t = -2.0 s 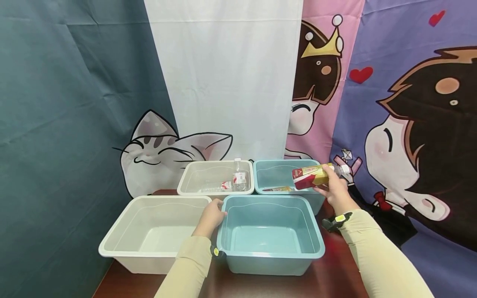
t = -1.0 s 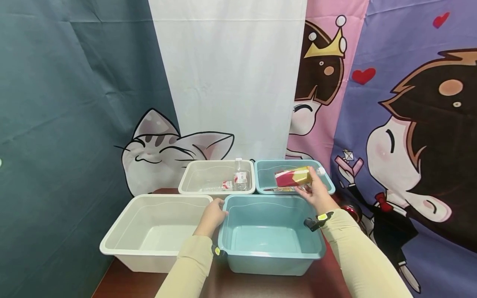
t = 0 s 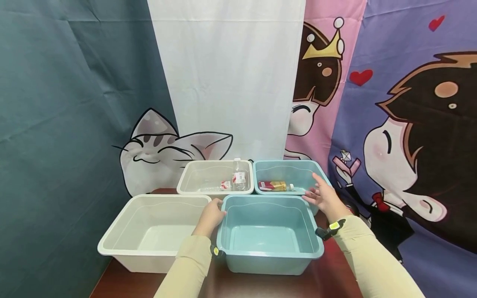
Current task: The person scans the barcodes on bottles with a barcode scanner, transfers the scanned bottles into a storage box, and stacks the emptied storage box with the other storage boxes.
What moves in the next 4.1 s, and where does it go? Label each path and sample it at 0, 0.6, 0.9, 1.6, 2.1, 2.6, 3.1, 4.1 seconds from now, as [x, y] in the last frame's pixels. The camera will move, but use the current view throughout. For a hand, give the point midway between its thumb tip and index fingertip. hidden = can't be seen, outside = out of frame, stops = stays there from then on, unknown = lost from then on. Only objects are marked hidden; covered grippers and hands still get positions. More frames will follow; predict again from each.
light blue plastic storage box: [269, 233] [269, 233] [269, 233] [269, 233] [275, 232] [274, 223] [267, 210] [231, 194]
left hand: [223, 208] [223, 206] [219, 199] [219, 200] [220, 196] [215, 186] [205, 172] [169, 155]
right hand: [314, 180] [324, 191] [322, 201] [315, 206] [320, 203] [322, 191] [321, 177] [299, 161]

